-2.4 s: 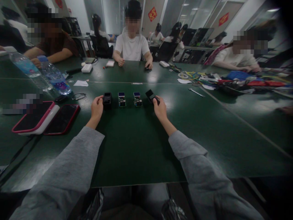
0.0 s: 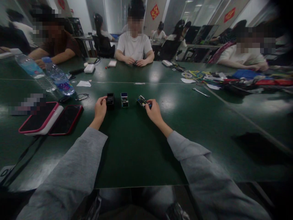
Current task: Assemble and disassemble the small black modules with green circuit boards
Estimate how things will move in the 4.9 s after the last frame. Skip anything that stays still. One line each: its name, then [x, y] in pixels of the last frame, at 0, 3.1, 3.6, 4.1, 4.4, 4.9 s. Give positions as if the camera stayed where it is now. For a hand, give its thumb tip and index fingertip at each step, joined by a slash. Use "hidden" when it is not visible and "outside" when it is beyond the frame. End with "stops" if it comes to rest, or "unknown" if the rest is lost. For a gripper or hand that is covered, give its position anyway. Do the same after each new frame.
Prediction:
black module case: [256, 147] [256, 147] [225, 128] [208, 118] [125, 128] [120, 130]
green circuit board with screen: [143, 101] hidden hidden [210, 115] [124, 125] [119, 129]

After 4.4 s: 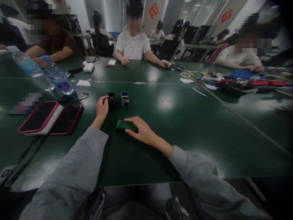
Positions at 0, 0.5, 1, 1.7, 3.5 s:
green circuit board with screen: [125, 125] [120, 128] stops
green circuit board with screen: [125, 100] [125, 100] [131, 101] [131, 102] [264, 146]
black module case: [111, 100] [111, 100] [116, 101] [120, 102] [120, 103]
left hand: [106, 99]/[108, 97] [107, 99]/[109, 97] [113, 100]/[114, 98] [117, 101]/[117, 98] [114, 101]/[117, 99]
right hand: [126, 131]/[125, 120] [127, 112]/[126, 101] [131, 108]/[135, 103] [133, 109]/[131, 103] [215, 117]/[217, 107]

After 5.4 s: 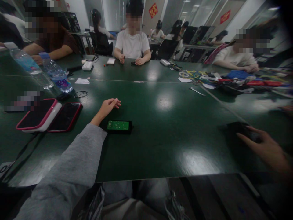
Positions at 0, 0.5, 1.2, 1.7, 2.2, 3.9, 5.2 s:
black module case: [245, 133] [124, 110] [126, 110] [146, 98] [152, 97] [125, 109] [126, 109]
right hand: [237, 128]/[243, 124] [124, 115]/[122, 105] [128, 117]/[125, 106] [146, 103]/[149, 94] [151, 102]/[155, 93] [129, 116]/[125, 103] [130, 110]/[130, 103]

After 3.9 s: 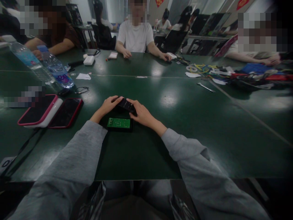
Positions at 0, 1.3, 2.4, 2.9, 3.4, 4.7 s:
black module case: [127, 106] [128, 106] [134, 99] [150, 93] [152, 94] [156, 92]
right hand: [130, 113]/[126, 99] [131, 107]/[132, 99] [138, 102]/[140, 96] [152, 94]/[155, 93] [157, 94]/[158, 95] [154, 97]/[160, 89]

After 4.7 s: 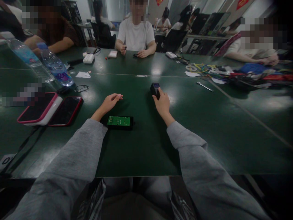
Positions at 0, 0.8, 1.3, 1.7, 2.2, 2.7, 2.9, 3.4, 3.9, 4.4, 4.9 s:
black module case: [156, 91] [156, 91] [160, 84] [154, 86] [147, 92] stops
right hand: [154, 96]/[159, 88] [154, 97]/[159, 88] [160, 90]/[164, 80] [155, 92]/[159, 82] [147, 97]/[149, 90] stops

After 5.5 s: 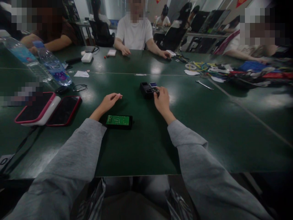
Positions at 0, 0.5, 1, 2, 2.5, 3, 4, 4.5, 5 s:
black module case: [119, 122] [119, 122] [123, 110] [125, 99] [132, 101] [126, 98] [130, 98] [130, 98] [130, 94]
green circuit board with screen: [118, 120] [118, 120] [122, 108] [122, 102] [122, 100] hidden hidden hidden hidden
left hand: [120, 95]/[122, 97] [120, 94]/[122, 97] [115, 89]/[119, 92] [117, 92]/[120, 94] [117, 92]/[120, 94] [118, 92]/[120, 94] [127, 98]/[123, 88] [135, 107]/[134, 93] [132, 101]/[135, 88]
right hand: [156, 94]/[157, 88] [130, 106]/[123, 101] [125, 116]/[121, 105] [132, 107]/[127, 100] [134, 106]/[133, 95] [128, 111]/[124, 98] [139, 99]/[136, 94] stops

